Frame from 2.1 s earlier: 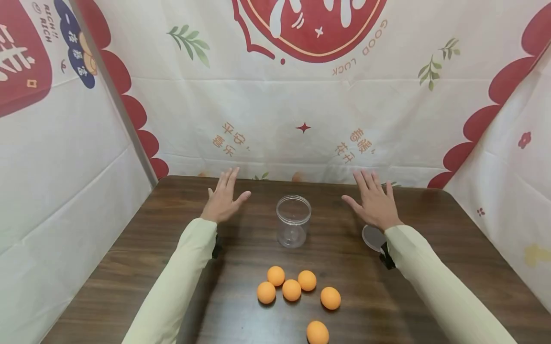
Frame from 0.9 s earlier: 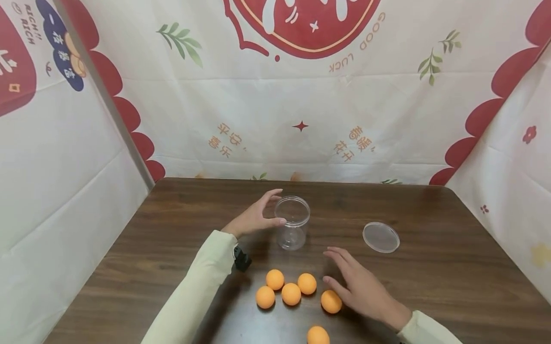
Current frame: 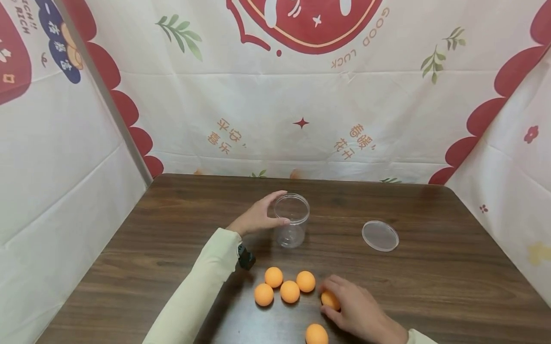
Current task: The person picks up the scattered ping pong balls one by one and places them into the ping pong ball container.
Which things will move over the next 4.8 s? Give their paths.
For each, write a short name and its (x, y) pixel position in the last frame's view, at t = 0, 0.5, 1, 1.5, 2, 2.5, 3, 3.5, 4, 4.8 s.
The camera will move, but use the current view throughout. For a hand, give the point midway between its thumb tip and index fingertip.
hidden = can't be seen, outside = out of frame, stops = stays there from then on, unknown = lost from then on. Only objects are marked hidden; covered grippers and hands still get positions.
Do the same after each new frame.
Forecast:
orange ping pong ball: (330, 299) (331, 303) (335, 293) (336, 253) (329, 226) (318, 211) (301, 202) (298, 202) stops
right hand: (328, 301) (328, 309) (333, 298) (332, 257) (326, 231) (315, 215) (300, 205) (295, 204) stops

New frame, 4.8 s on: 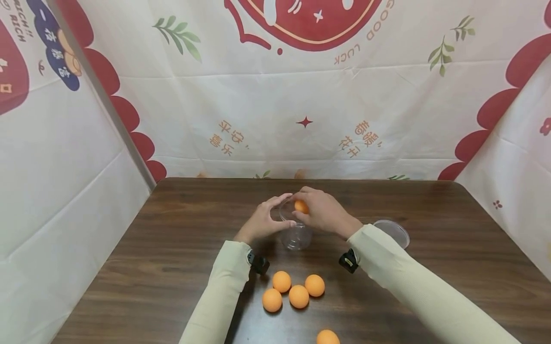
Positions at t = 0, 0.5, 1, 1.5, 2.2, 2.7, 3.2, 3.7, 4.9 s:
orange ping pong ball: (301, 206) (302, 207) (302, 209) (305, 228) stops
orange ping pong ball: (314, 285) (314, 285) (314, 285) (314, 285) (314, 285) (314, 285) (314, 285) (315, 283) (327, 256)
right hand: (301, 209) (301, 210) (301, 211) (301, 210) (316, 224) (317, 267) (315, 277) (316, 284) (329, 259)

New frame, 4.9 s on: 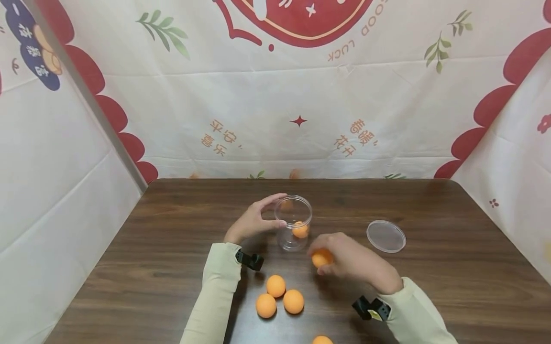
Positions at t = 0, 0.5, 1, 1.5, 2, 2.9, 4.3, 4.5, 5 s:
orange ping pong ball: (322, 259) (321, 220) (308, 206) (301, 204) (297, 209) (297, 210) (286, 238) stops
right hand: (323, 263) (320, 226) (308, 211) (302, 209) (298, 213) (297, 216) (307, 218) (311, 228) (317, 255)

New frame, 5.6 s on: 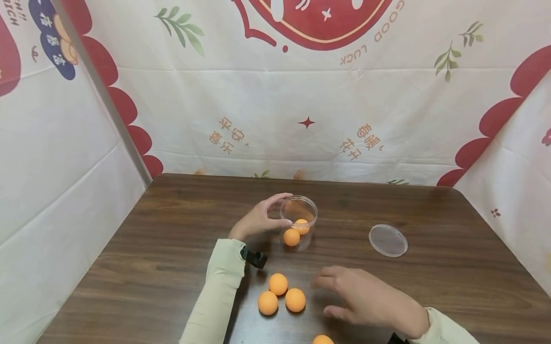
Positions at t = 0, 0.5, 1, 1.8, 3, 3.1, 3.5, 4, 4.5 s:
orange ping pong ball: (323, 340) (323, 340) (322, 340) (321, 340) (330, 267) (328, 258) (323, 237) (316, 214) (304, 209)
right hand: (326, 299) (317, 340) outside outside (331, 273) (329, 266) (320, 241) (315, 219) (302, 215)

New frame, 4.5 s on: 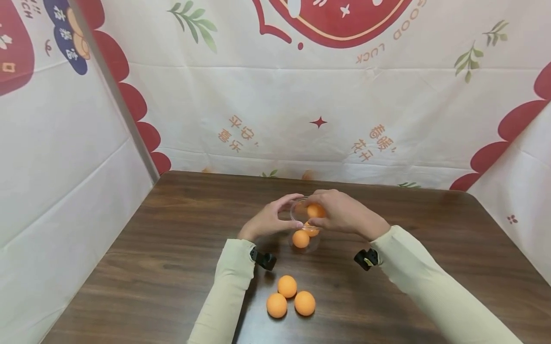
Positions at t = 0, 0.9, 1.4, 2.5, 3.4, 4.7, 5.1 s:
orange ping pong ball: (316, 211) (314, 221) (314, 233) stops
right hand: (314, 217) (316, 216) (319, 215) (328, 215) (327, 213) (331, 216) (331, 215)

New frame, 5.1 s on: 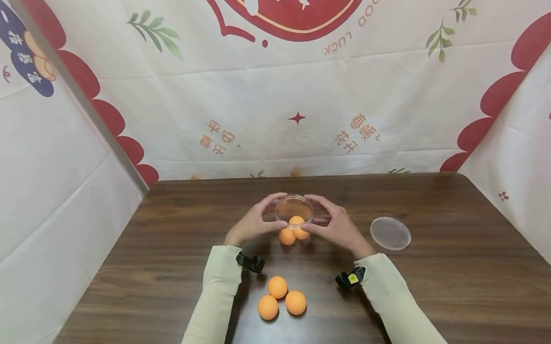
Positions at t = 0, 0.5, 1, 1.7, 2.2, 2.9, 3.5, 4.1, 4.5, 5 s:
orange ping pong ball: (277, 287) (277, 287) (277, 287) (277, 287) (277, 287) (278, 286) (278, 284) (278, 272) (281, 256) (276, 231)
left hand: (295, 208) (294, 209) (282, 216) (297, 263) (301, 278) (301, 284) (298, 289) (298, 276) (301, 259) (296, 235)

